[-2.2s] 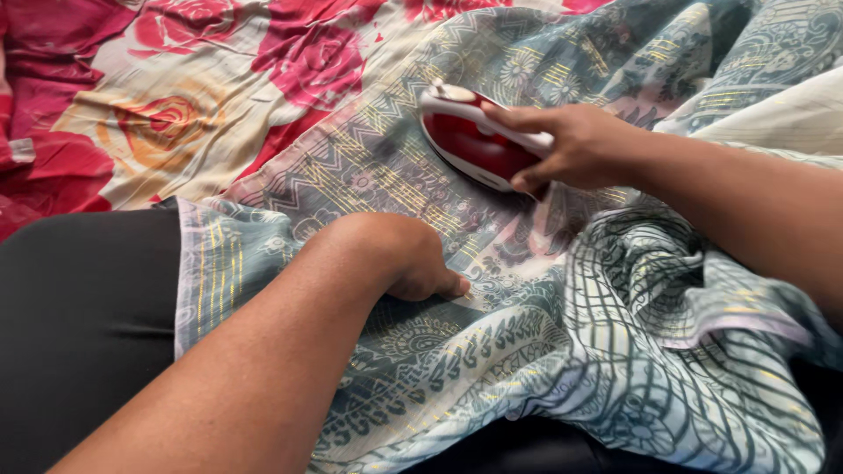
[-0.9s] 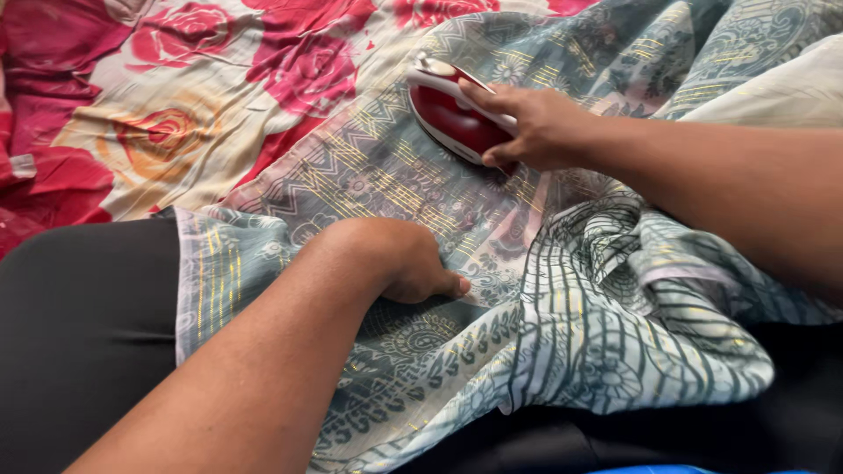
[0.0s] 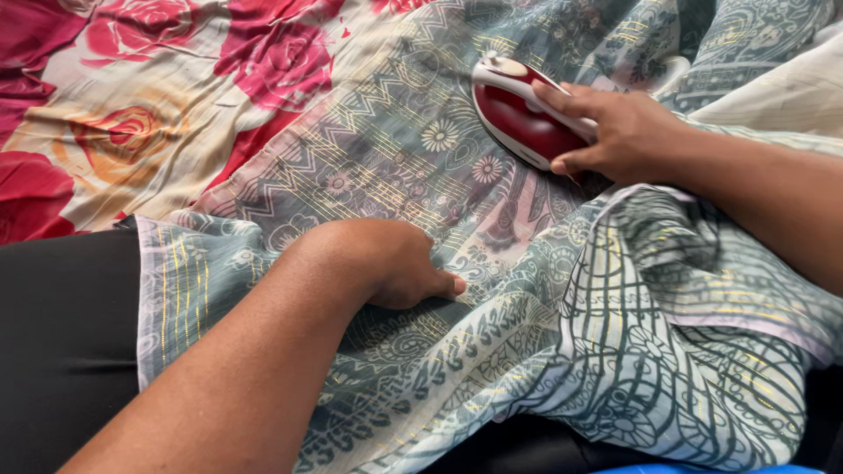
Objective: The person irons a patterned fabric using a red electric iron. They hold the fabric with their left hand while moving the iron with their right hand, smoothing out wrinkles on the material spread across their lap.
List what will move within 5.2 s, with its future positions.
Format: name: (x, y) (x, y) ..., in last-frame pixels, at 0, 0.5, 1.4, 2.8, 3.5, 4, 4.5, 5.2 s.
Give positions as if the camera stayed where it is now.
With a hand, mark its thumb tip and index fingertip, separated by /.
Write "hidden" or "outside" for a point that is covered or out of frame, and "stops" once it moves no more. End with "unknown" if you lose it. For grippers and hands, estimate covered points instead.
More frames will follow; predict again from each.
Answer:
red and white electric iron: (529, 116) (466, 65) (527, 53) (472, 61) (444, 79) (451, 98) (416, 93) (444, 143)
grey-green patterned fabric: (527, 237) (515, 239) (517, 238) (511, 235) (501, 233) (505, 235) (497, 236) (503, 240)
right hand: (554, 170)/(538, 85) (481, 117)/(469, 26) (524, 105)/(544, 17) (471, 116)/(485, 18) (450, 129)/(457, 37) (456, 151)/(458, 59) (432, 141)/(425, 52) (462, 200)/(448, 105)

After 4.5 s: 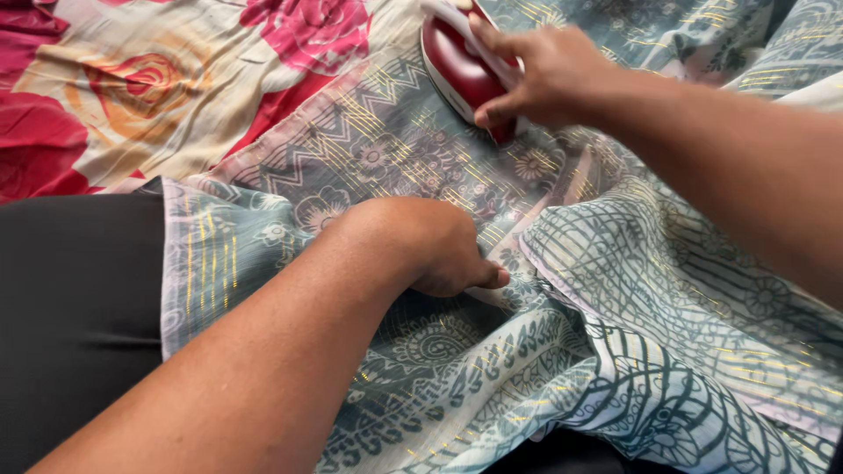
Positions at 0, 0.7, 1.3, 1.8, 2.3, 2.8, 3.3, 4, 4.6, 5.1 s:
red and white electric iron: (468, 68) (502, 128) (500, 112) (453, 110) (487, 158) (423, 148) (404, 148) (407, 166) (482, 167) (558, 173)
grey-green patterned fabric: (547, 237) (553, 242) (554, 238) (555, 239) (562, 253) (550, 250) (559, 247) (565, 260) (575, 248) (585, 256)
left hand: (507, 282)/(452, 264) (505, 283)/(450, 265) (501, 284)/(446, 265) (495, 282)/(440, 261) (489, 288)/(445, 255) (486, 287)/(468, 240) (482, 298)/(459, 236) (497, 294)/(495, 238) (502, 283)/(451, 249) (511, 274)/(448, 255)
right hand: (479, 123)/(483, 22) (508, 192)/(505, 86) (490, 170)/(489, 64) (465, 163)/(463, 55) (502, 201)/(490, 92) (483, 192)/(464, 85) (451, 185)/(439, 71) (482, 218)/(459, 110) (512, 211)/(473, 105) (539, 224)/(512, 117)

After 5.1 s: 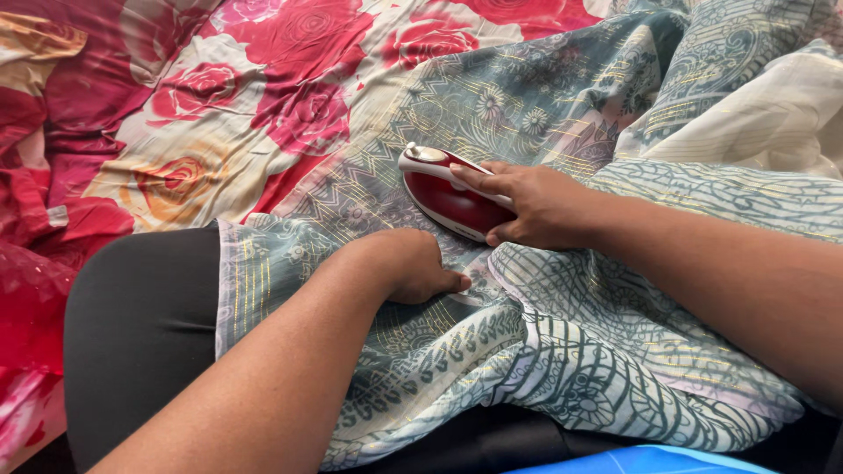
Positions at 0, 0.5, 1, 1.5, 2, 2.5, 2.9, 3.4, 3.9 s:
red and white electric iron: (456, 194) (534, 159) (675, 117) stops
grey-green patterned fabric: (527, 263) (512, 253) (531, 232) (541, 211) (547, 216) (551, 217) (542, 225) stops
left hand: (467, 284)/(420, 279) (436, 246)/(404, 229) (354, 184)/(352, 196) (372, 79)/(371, 40) (363, 181)/(332, 182) (304, 150)/(308, 152) (286, 190)/(287, 192) (267, 143)/(265, 153) (265, 137)/(245, 150)
right hand: (488, 244)/(452, 166) (545, 195)/(529, 137) (574, 181)/(581, 141) (611, 110)/(617, 122) (553, 344)/(539, 308) (528, 385)/(513, 354) (562, 433)/(465, 432) (563, 415)/(467, 416) (493, 407)/(456, 379)

